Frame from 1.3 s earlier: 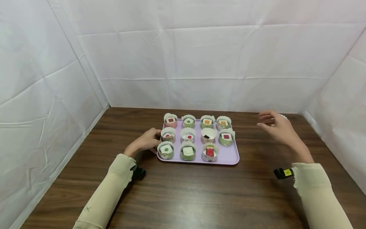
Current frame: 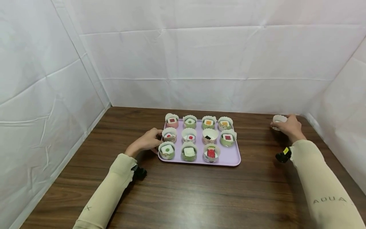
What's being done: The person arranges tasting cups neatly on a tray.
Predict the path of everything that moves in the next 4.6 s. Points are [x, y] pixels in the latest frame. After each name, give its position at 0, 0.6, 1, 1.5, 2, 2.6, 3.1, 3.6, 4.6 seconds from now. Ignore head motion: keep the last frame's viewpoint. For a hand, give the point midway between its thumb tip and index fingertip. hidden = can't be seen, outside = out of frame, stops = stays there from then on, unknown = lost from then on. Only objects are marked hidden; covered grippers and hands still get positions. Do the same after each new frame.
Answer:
white patterned paper cup with red-dot sushi piece: [279, 123] [280, 123] [281, 123] [281, 124] [280, 127] [276, 128] [263, 127] [251, 131] [237, 144]
right hand: [276, 119] [278, 121] [279, 121] [279, 121] [278, 124] [272, 125] [260, 125] [247, 129] [233, 144]

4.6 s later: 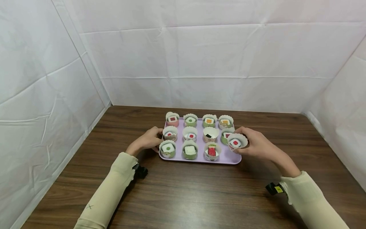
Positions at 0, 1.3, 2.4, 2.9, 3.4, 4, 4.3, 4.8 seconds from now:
white patterned paper cup with red-dot sushi piece: [237, 142] [232, 152] stops
right hand: [233, 142] [229, 149] [240, 128] [242, 129] [242, 130] [240, 128] stops

